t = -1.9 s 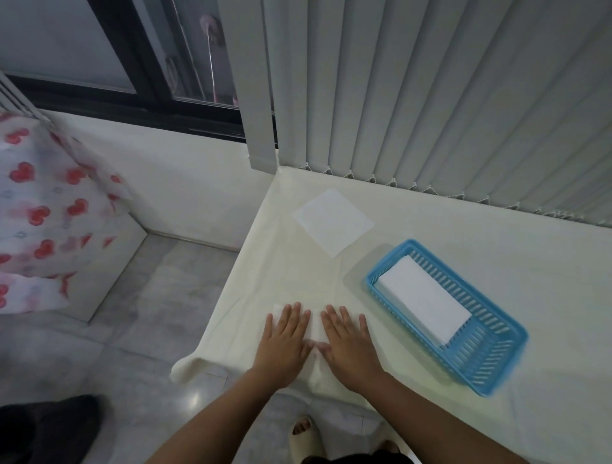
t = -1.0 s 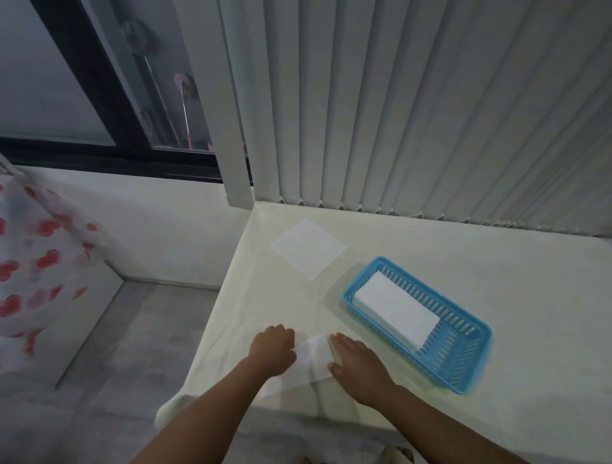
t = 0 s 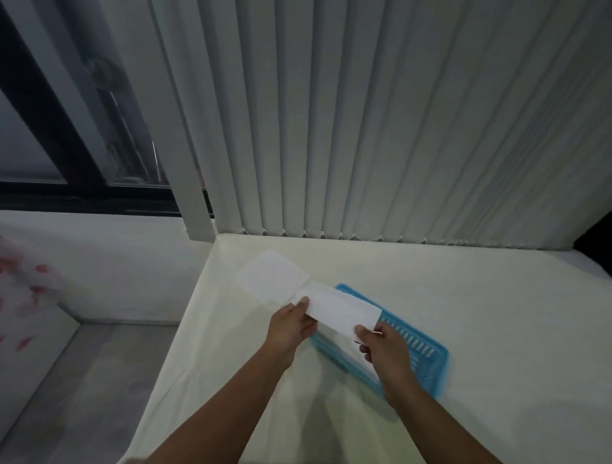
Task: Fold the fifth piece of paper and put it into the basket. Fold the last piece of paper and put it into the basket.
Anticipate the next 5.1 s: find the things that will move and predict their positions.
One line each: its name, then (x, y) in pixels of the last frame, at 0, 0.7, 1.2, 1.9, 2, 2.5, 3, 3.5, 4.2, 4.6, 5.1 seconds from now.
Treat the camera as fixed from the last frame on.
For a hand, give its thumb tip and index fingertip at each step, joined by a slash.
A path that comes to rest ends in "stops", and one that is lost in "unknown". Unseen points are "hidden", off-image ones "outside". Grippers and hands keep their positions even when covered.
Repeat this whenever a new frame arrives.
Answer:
white paper sheet: (338, 310) (361, 338) (357, 335) (356, 334) (356, 334) (358, 337) (350, 335) stops
white paper sheet: (272, 277) (272, 277) (272, 277) (272, 277) (272, 277) (272, 277) (272, 277) (270, 276) (274, 280) (273, 288) (276, 290)
left hand: (308, 299)/(313, 303) (305, 315)/(319, 311) (305, 316)/(322, 309) (311, 314)/(326, 307) (312, 311)/(326, 302) (342, 339)/(336, 324) (307, 303)/(305, 285) (247, 284)/(240, 271) (243, 274)/(251, 272) (260, 288)/(260, 280) (264, 286)/(258, 280)
right hand: (358, 329)/(358, 332) (393, 359)/(392, 367) (385, 355)/(385, 361) (383, 353)/(386, 358) (387, 351)/(396, 353) (361, 351)/(380, 328) (355, 315)/(370, 305) (299, 271)/(298, 266) (276, 256)/(265, 241) (287, 263)/(283, 266) (298, 290)/(293, 284)

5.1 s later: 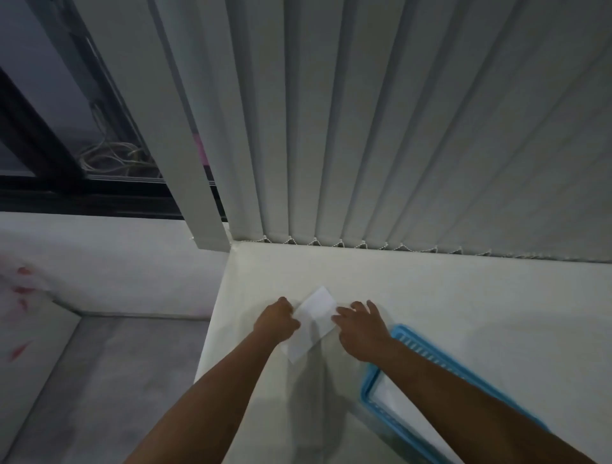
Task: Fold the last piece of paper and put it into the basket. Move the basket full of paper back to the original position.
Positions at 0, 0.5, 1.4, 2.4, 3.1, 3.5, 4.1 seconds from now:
white paper sheet: (312, 322) (331, 328) (427, 369) (436, 408) stops
left hand: (298, 321)/(289, 310) (321, 322)/(325, 315) (388, 355)/(393, 362) (359, 386)/(371, 374) (365, 369)/(385, 362) (378, 369)/(374, 347) (379, 361)/(376, 353)
right hand: (343, 329)/(333, 315) (346, 343)/(339, 363) (456, 401)/(461, 413) (486, 438)/(486, 458) (474, 434)/(481, 459) (490, 441)/(492, 427) (507, 442)/(514, 430)

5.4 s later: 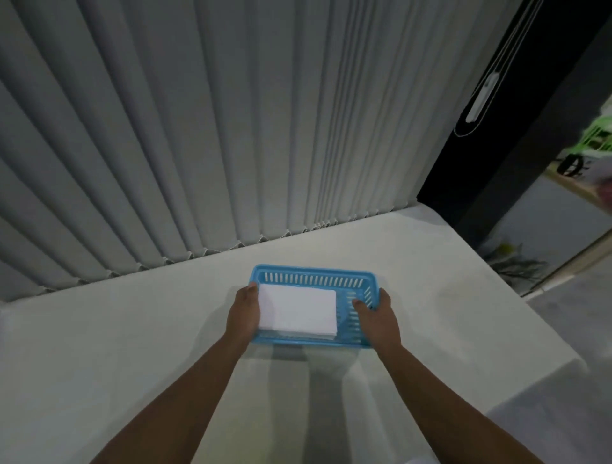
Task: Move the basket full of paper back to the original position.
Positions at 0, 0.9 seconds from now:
white paper sheet: (297, 309) (371, 235)
blue plastic basket: (314, 306) (381, 231)
left hand: (252, 282)/(258, 292) (340, 220)/(350, 228)
right hand: (358, 299)/(372, 290) (404, 217)/(406, 220)

